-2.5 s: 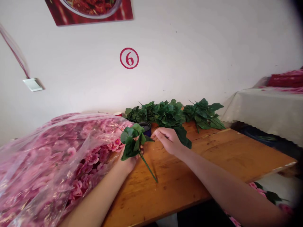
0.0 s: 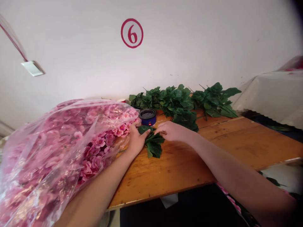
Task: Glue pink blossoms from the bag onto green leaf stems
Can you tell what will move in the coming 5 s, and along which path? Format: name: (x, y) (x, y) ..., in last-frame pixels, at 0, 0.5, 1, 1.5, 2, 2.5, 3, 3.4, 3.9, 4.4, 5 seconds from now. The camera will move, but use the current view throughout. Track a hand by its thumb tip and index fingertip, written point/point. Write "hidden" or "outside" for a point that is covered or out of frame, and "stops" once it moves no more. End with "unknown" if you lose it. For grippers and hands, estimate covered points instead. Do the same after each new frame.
green leaf stem: (153, 141) (157, 145) (156, 146) (155, 152) (152, 149) (152, 149) (153, 150) (152, 145) (156, 148) stops
left hand: (149, 130)/(140, 123) (157, 141)/(160, 140) (158, 143)/(156, 138) (159, 150)/(157, 140) (156, 142)/(151, 138) (152, 140)/(151, 134) (155, 141)/(152, 133) (151, 138)/(149, 126) (153, 142)/(153, 141) (150, 140)/(149, 134) (152, 139)/(151, 134)
right hand: (163, 134)/(155, 138) (163, 130)/(158, 131) (157, 130)/(156, 122) (161, 138)/(157, 136) (156, 127)/(155, 122) (149, 137)/(153, 138) (150, 138)/(153, 140) (153, 138)/(157, 141) (159, 139)/(163, 140) (157, 134)/(154, 131) (154, 138)/(150, 131)

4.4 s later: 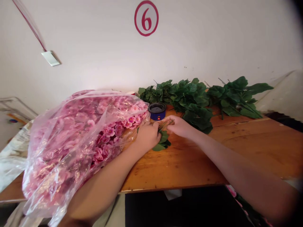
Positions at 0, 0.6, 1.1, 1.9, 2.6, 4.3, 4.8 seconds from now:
green leaf stem: (162, 141) (163, 141) (163, 140) (158, 143) (158, 145) hidden (155, 154)
left hand: (159, 134)/(158, 128) (161, 133)/(160, 128) (159, 132)/(158, 123) (159, 134)/(161, 131) (161, 137)/(163, 132) unknown
right hand: (166, 129)/(163, 126) (163, 132)/(160, 125) (160, 128)/(159, 125) (158, 131)/(158, 129) (163, 121)/(166, 127) (107, 154)/(104, 157) (119, 144)/(115, 131)

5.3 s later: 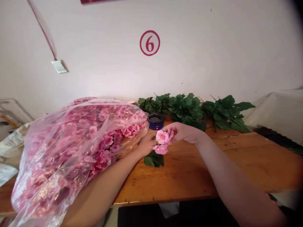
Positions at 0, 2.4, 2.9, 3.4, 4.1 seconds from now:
pink blossom sprig: (162, 141) (151, 141) (152, 141) stops
right hand: (169, 147)/(163, 140) (152, 140)/(147, 134) (145, 143)/(143, 133) (156, 130)/(154, 124) (155, 139)/(152, 137)

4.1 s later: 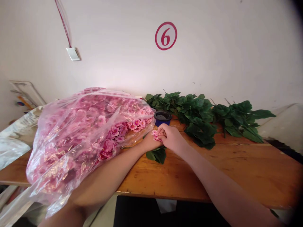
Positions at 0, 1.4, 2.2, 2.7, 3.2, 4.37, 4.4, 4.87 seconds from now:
pink blossom sprig: (158, 135) (157, 131) (167, 111) (165, 111) (167, 110) (185, 126) stops
left hand: (164, 140)/(164, 140) (164, 140)/(163, 138) (164, 143)/(165, 138) (164, 142)/(165, 141) (165, 142)/(165, 141) (168, 136)/(165, 140) stops
right hand: (161, 136)/(158, 134) (158, 131)/(160, 136) (164, 108)/(167, 113) (164, 108)/(166, 112) (165, 107)/(167, 111) (184, 118)/(188, 125) (185, 119)/(189, 125) (184, 121)/(189, 125)

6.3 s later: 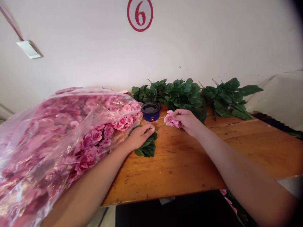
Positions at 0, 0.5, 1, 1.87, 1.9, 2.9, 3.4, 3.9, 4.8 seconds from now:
pink blossom sprig: (172, 120) (173, 124) (170, 126) (168, 127) (168, 128) (170, 126) (171, 128) (170, 124) (163, 107)
left hand: (154, 129)/(154, 133) (154, 130)/(152, 134) (153, 133)/(152, 136) (154, 136)/(151, 137) (154, 136)/(151, 137) (154, 136)/(152, 136) (156, 133)/(153, 136) (155, 130)/(150, 135) (151, 124)/(146, 132)
right hand: (169, 115)/(175, 118) (165, 130)/(165, 125) (164, 131)/(169, 134) (162, 131)/(167, 133) (162, 131)/(167, 133) (160, 126)/(167, 129) (161, 127)/(161, 127) (169, 110)/(159, 122) (161, 122)/(161, 123)

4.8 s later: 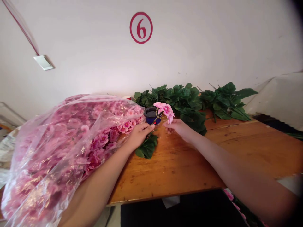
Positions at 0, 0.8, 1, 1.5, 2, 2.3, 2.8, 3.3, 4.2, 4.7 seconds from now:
green leaf stem: (148, 146) (150, 148) (152, 144) (158, 147) (159, 146) (157, 144) (155, 144) (157, 144) stops
pink blossom sprig: (164, 111) (162, 107) (168, 110) (182, 116) (190, 120) (187, 118) (180, 112) (180, 112) (175, 105) (174, 105)
left hand: (154, 126)/(149, 135) (154, 125)/(152, 132) (155, 125)/(151, 133) (162, 135)/(157, 140) (161, 136)/(157, 128) (158, 133)/(155, 127) (154, 130)/(152, 126) (156, 130)/(153, 126) (158, 130)/(155, 124) (159, 132)/(157, 124)
right hand: (163, 125)/(163, 126) (156, 132)/(157, 134) (158, 130)/(159, 132) (162, 126)/(163, 129) (161, 124)/(162, 127) (161, 125)/(160, 125) (159, 130)/(158, 134) (156, 134)/(157, 138) (159, 130)/(160, 135) (158, 130)/(158, 134)

